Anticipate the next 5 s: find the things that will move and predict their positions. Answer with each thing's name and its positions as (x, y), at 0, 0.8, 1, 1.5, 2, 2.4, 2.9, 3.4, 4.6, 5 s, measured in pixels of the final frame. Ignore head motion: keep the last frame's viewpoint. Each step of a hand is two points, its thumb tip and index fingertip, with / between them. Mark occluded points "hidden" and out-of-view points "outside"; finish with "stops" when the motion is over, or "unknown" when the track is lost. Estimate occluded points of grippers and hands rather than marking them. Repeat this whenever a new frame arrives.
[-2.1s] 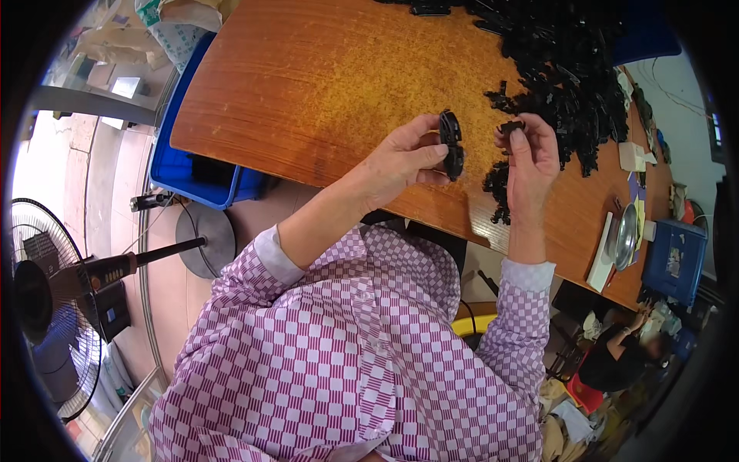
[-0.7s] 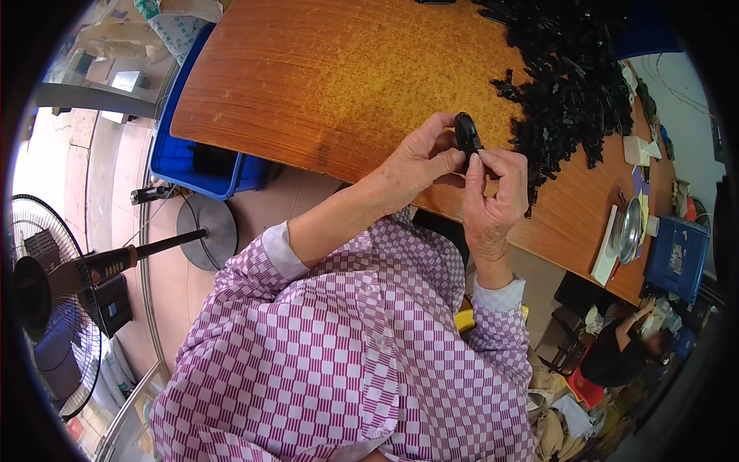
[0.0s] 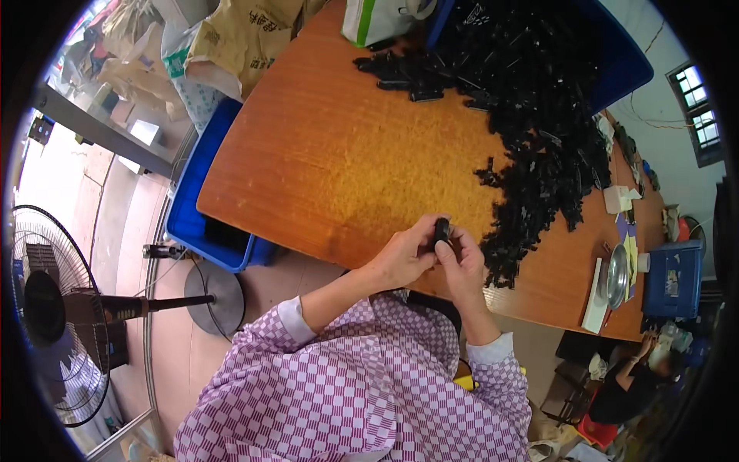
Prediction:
heap of black plastic shells: (508, 64) (508, 64) (508, 64) (500, 74) (511, 95) (501, 101) (480, 102) (471, 115) (425, 160) (432, 162)
left hand: (434, 255)/(444, 218) (338, 60)/(338, 47) (364, 42)/(362, 35) (406, 53)/(399, 46) (408, 81)/(403, 71) (407, 78)/(398, 66) (407, 80)/(401, 65) (414, 104)/(408, 90) (406, 63)/(408, 51) (408, 92)/(419, 83)
right hand: (438, 244)/(438, 232) (558, 149)/(569, 148) (564, 144)/(572, 147) (529, 109)/(544, 116) (476, 104)/(491, 101) (595, 178)/(605, 199) (544, 117)/(556, 129) (508, 106)/(520, 109) (486, 106)/(488, 89) (482, 103)/(489, 94)

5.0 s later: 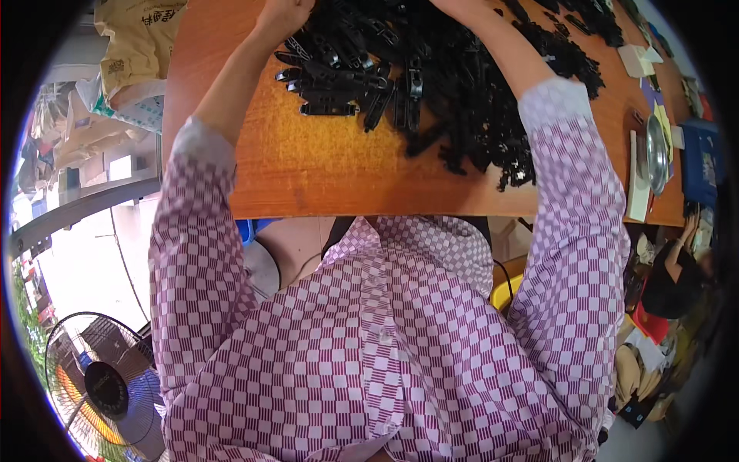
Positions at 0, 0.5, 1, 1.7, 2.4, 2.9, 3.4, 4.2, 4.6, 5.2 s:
heap of black plastic shells: (381, 58) (381, 76) stops
black oblong plastic shell: hidden hidden (423, 138) (454, 168) (441, 189) (451, 205) (439, 199) (413, 187) (395, 212) (418, 188)
black oblong plastic shell: hidden hidden hidden hidden (454, 125) (454, 125) (454, 129) (459, 142) (446, 176) (444, 199)
small black plastic clip: hidden hidden hidden hidden hidden hidden (472, 168) (485, 159) hidden hidden
left hand: outside (429, 138)/(428, 122) (416, 128)/(413, 118) (446, 156)/(452, 147) (442, 214)/(438, 169) (446, 226)/(456, 179) (441, 131)/(449, 121) (449, 138)/(462, 131) (442, 168)/(454, 160) (448, 189)/(454, 177)
right hand: outside (460, 173)/(464, 160) (496, 158)/(495, 143) (491, 168)/(488, 161) (450, 199)/(453, 178) (441, 219)/(441, 194) (476, 178)/(482, 165) (494, 160)/(491, 157) (467, 194)/(469, 188) (465, 211)/(466, 204)

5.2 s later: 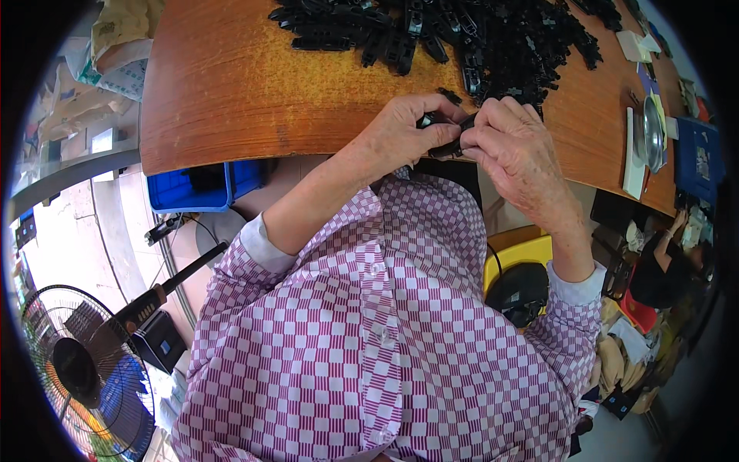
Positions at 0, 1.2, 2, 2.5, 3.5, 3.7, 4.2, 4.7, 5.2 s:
black oblong plastic shell: (425, 121) (425, 139) (236, 95) stops
black oblong plastic shell: (453, 136) (458, 138) (246, 43) stops
black oblong plastic shell: hidden hidden hidden (456, 18) (416, 80) (419, 80) (433, 82) (430, 111) (340, 83)
left hand: (455, 131)/(460, 122) (455, 158)/(475, 109) (353, 62)/(372, 50) (448, 19)/(449, 4) (413, 83)/(416, 77) (417, 84)/(419, 78) (434, 111)/(432, 85) (431, 147)/(429, 92) (292, 92)/(296, 75)
right hand: (475, 153)/(477, 143) (448, 153)/(446, 128) (509, 129)/(518, 121) (448, 100)/(449, 87) (449, 86)/(451, 80) (448, 87)/(449, 83) (447, 102)/(449, 90) (419, 137)/(424, 108) (441, 93)/(444, 69)

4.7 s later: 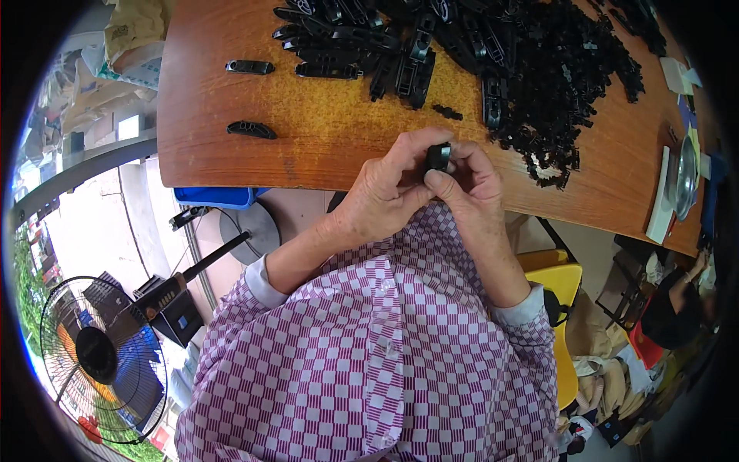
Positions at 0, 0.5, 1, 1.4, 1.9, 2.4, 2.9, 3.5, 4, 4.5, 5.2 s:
black oblong plastic shell: (438, 159) (344, 121) (262, 98) stops
black oblong plastic shell: hidden hidden hidden (414, 83) (436, 109) (439, 123) (420, 154) (319, 115) (232, 93) stops
small black plastic clip: (447, 112) (451, 113) (480, 120) (459, 133) (439, 127) hidden hidden hidden hidden hidden hidden
black oblong plastic shell: (328, 70) (328, 70) (328, 70) (328, 70) (328, 70) (328, 70) (328, 70) (328, 70) (331, 76) (395, 156) (436, 171)
small black plastic clip: hidden hidden hidden hidden hidden hidden hidden (557, 152) (502, 132) (421, 166) hidden
left hand: (438, 190)/(442, 132) (299, 122)/(303, 104) (362, 35)/(369, 24) (424, 127)/(409, 87) (430, 139)/(418, 91) (441, 160)/(431, 105) (429, 169)/(447, 131) (261, 85)/(260, 64) (334, 79)/(332, 61) (395, 137)/(418, 124) (435, 198)/(438, 144)
right hand: (427, 179)/(436, 147) (459, 125)/(464, 100) (494, 127)/(491, 105) (473, 143)/(470, 124) (447, 133)/(447, 126) (439, 143)/(444, 115) (443, 175)/(447, 150) (549, 165)/(554, 162) (516, 146)/(514, 127) (438, 168)/(433, 159) (433, 182)/(440, 137)

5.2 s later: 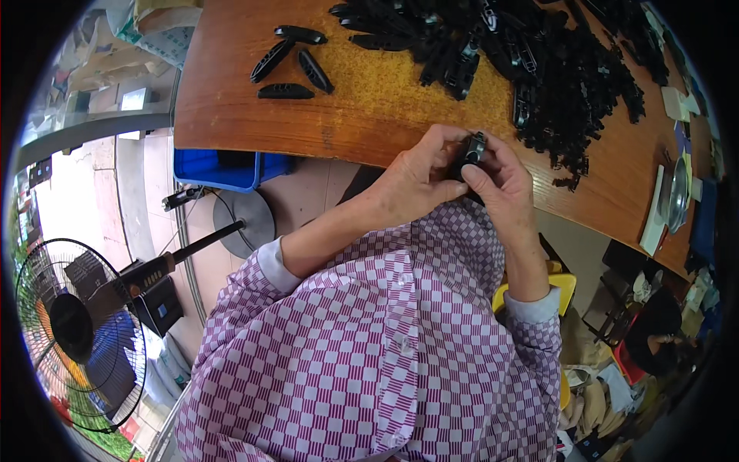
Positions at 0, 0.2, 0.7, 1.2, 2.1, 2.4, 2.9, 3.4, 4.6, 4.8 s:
black oblong plastic shell: (471, 156) (474, 154) (404, 126) (397, 124) (384, 119) (397, 127) (416, 138) (424, 119) (448, 106) (451, 110)
black oblong plastic shell: (381, 42) (381, 42) (381, 42) (382, 39) (409, 99) (417, 111) (433, 122) (455, 99) (472, 95) (475, 98)
small black plastic clip: hidden hidden (563, 188) (549, 138) (417, 121) hidden hidden hidden hidden hidden
left hand: (464, 185)/(471, 134) (464, 186)/(472, 127) (409, 122)/(410, 99) (375, 47)/(366, 30) (411, 133)/(398, 83) (415, 146)/(410, 95) (435, 154)/(428, 114) (453, 129)/(443, 90) (468, 123)/(463, 76) (471, 128)/(467, 71)
right hand: (463, 169)/(472, 130) (466, 167)/(478, 126) (560, 195)/(568, 178) (555, 136)/(558, 126) (432, 120)/(429, 110) (432, 131)/(429, 120) (447, 137)/(447, 129) (456, 122)/(465, 102) (471, 109)/(471, 83) (468, 116)/(465, 91)

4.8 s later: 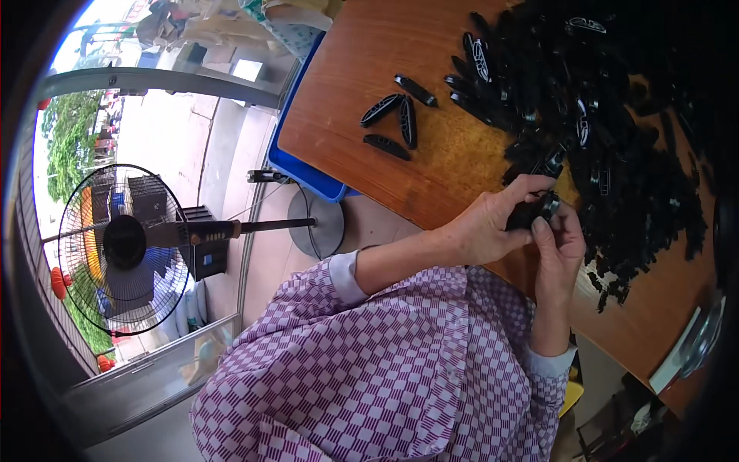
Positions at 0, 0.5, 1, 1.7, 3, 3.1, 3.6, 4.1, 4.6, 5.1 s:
black oblong plastic shell: (387, 146) (387, 146) (330, 103) (339, 103) stops
black oblong plastic shell: (416, 90) (416, 90) (337, 38) stops
black oblong plastic shell: (522, 216) (442, 120) (405, 91) (365, 64) stops
black oblong plastic shell: (547, 208) (458, 104) (393, 56) (383, 41) stops
black oblong plastic shell: hidden hidden hidden (519, 146) (508, 197) (506, 204) (528, 250) (550, 190) (515, 191) (475, 194)
small black plastic clip: hidden hidden (611, 271) (594, 261) hidden hidden hidden hidden hidden hidden
black oblong plastic shell: hidden hidden hidden hidden hidden hidden hidden hidden (565, 122) (510, 168)
small black plastic clip: hidden hidden hidden hidden hidden hidden (617, 298) (622, 288) (614, 264) (529, 208)
left hand: (535, 234)/(548, 182) (459, 123)/(465, 94) (397, 56)/(398, 37) (507, 153)/(521, 140) (496, 224)/(513, 177) (497, 232)/(512, 184) (519, 266)/(545, 232) (562, 168)/(578, 166) (576, 133)/(579, 121) (504, 164)/(520, 145)
right hand: (537, 222)/(543, 197) (552, 255)/(568, 241) (607, 278)/(613, 276) (590, 269)/(595, 263) (514, 213)/(522, 204) (502, 218)/(518, 193) (520, 259)/(533, 239) (612, 288)/(621, 290) (613, 261)/(614, 258) (549, 206)/(550, 201)

